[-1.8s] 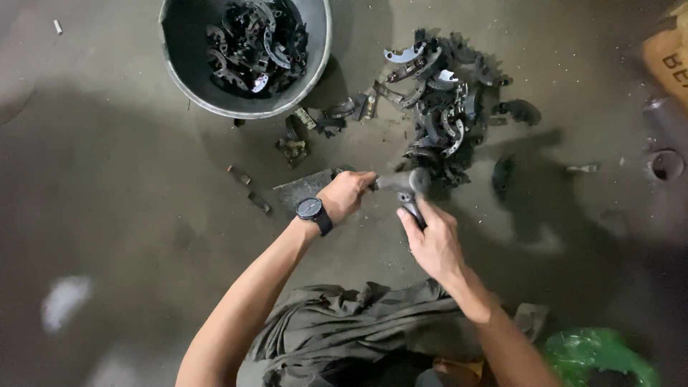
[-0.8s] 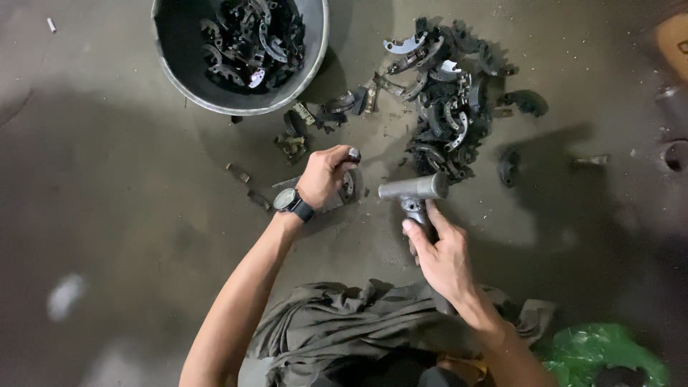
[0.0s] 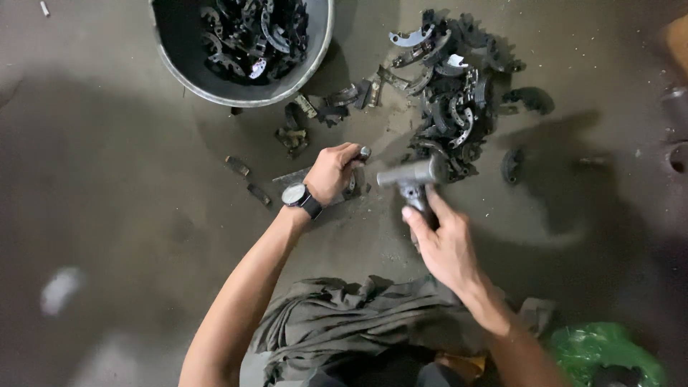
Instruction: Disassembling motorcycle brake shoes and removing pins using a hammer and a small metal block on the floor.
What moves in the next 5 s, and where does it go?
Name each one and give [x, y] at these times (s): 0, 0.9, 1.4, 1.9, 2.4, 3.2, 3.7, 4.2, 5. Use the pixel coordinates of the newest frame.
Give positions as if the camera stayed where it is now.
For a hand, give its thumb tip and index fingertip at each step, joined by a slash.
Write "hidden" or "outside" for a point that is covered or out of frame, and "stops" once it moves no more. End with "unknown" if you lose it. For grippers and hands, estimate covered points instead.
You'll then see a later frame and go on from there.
steel hammer with dark handle: [414, 192] [396, 172] [392, 171] [376, 143] [367, 168] [388, 177] [392, 181] [395, 180] [387, 162]
small steel chisel: [361, 156] [351, 157] [352, 156] [355, 157] [349, 163] [349, 160] [358, 168] [348, 165] [357, 161]
left hand: [359, 163]/[360, 155] [352, 167]/[354, 156] [351, 165]/[356, 153] [354, 167]/[358, 155] [348, 177]/[359, 159] [351, 170]/[354, 158] [355, 176]/[364, 162] [351, 174]/[354, 163] [354, 170]/[362, 159]
right hand: [408, 215]/[413, 189] [399, 192]/[406, 168] [398, 195]/[403, 165] [389, 162]/[397, 128] [378, 184]/[382, 160] [394, 197]/[403, 167] [396, 202]/[406, 172] [394, 199]/[401, 180] [390, 182]/[396, 148]

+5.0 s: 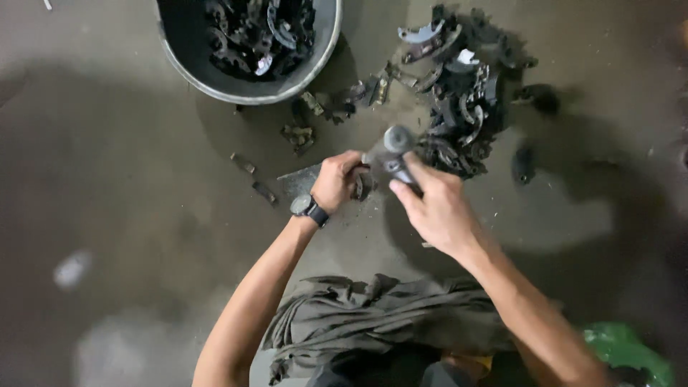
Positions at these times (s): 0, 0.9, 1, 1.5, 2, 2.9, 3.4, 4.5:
steel hammer with dark handle: [397, 166] [433, 221] [433, 222] [444, 236] [436, 250] [436, 250] [460, 232] [440, 242]
small steel chisel: [362, 161] [361, 242] [361, 242] [361, 242] [348, 223] [324, 188] [375, 160] [381, 168]
curved brake shoe: [361, 185] [365, 194] [364, 189] [333, 216] [359, 251] [368, 197] stops
left hand: [359, 171]/[367, 159] [359, 201]/[362, 197] [357, 208]/[364, 199] [344, 236]/[353, 219] [364, 247]/[369, 249] [326, 209]/[323, 194] [372, 174]/[369, 166] [373, 176]/[374, 173]
right hand: [397, 184]/[403, 148] [429, 230]/[435, 218] [430, 232]/[436, 219] [454, 244]/[458, 218] [386, 248]/[380, 227] [432, 195]/[439, 178] [459, 239]/[469, 228] [425, 242]/[424, 225]

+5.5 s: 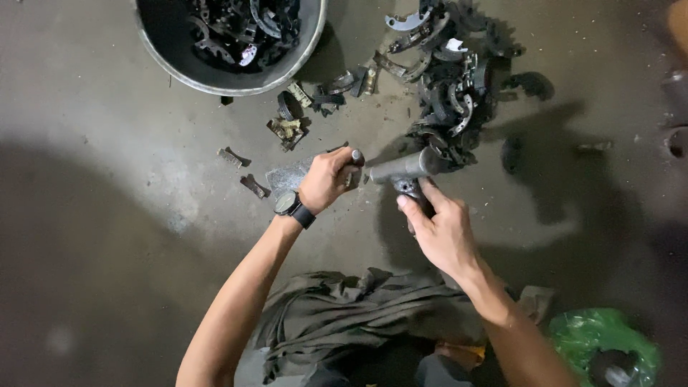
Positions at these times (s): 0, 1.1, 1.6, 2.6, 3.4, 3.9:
steel hammer with dark handle: [407, 186] [427, 201] [430, 206] [408, 217] [413, 217] [437, 246]
small steel chisel: [355, 158] [357, 162] [359, 168] [345, 171] [354, 178] [358, 178]
left hand: [356, 170]/[357, 162] [351, 169]/[350, 164] [350, 179]/[351, 171] [339, 180]/[342, 171] [335, 190]/[346, 179] [344, 187]/[359, 176]
right hand: [402, 200]/[403, 188] [414, 205]/[416, 188] [406, 212]/[409, 197] [380, 205]/[384, 180] [392, 213]/[397, 201] [394, 213]/[406, 184]

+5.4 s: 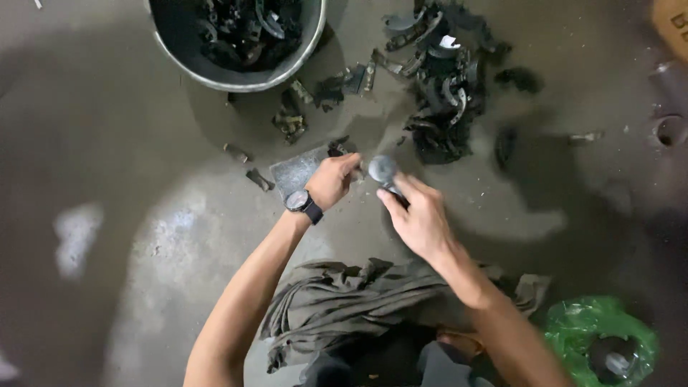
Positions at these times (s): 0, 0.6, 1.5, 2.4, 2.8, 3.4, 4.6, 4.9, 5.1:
steel hammer with dark handle: [389, 185] [403, 194] [409, 204] [407, 201] [403, 194] [430, 195] [464, 209] stops
small steel chisel: [357, 170] [351, 166] [356, 168] [357, 169] [358, 167] [370, 212] [367, 232] [378, 222] [378, 216]
curved brake shoe: [344, 151] [344, 151] [344, 151] [344, 151] [344, 151] [344, 151] [342, 172] [334, 167] [299, 118]
left hand: [345, 178]/[366, 161] [344, 173]/[351, 165] [338, 185]/[350, 168] [337, 184]/[352, 168] [340, 182]/[348, 168] [373, 220]/[368, 212] [339, 189]/[344, 181] [328, 175]/[333, 169] [298, 136]/[293, 123]
right hand: [387, 191]/[393, 170] [397, 203]/[400, 191] [400, 211]/[407, 189] [396, 207]/[402, 184] [390, 200]/[397, 170] [427, 201]/[435, 172] [383, 224]/[373, 211] [402, 227]/[396, 205] [400, 223]/[398, 205]

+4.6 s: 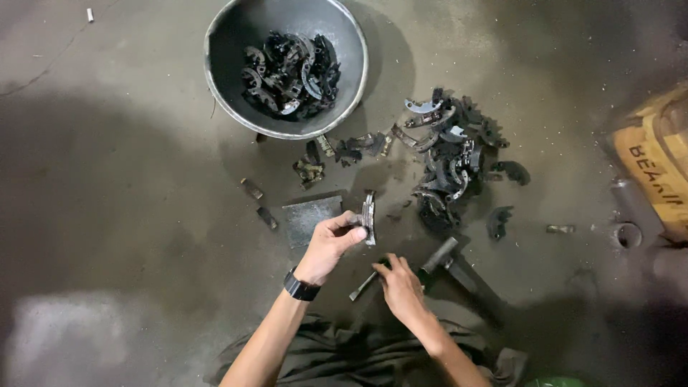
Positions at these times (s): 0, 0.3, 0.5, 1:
small steel chisel: [368, 282] [376, 275] [376, 270] [408, 250]
curved brake shoe: [369, 218] [355, 214] [332, 167] [323, 100]
left hand: [364, 233]/[367, 227] [350, 220]/[353, 216] [331, 181]/[326, 170] [360, 192]/[360, 168]
right hand: [384, 277]/[377, 262] [398, 284]/[395, 263] [396, 281]/[396, 263] [399, 271]/[410, 263]

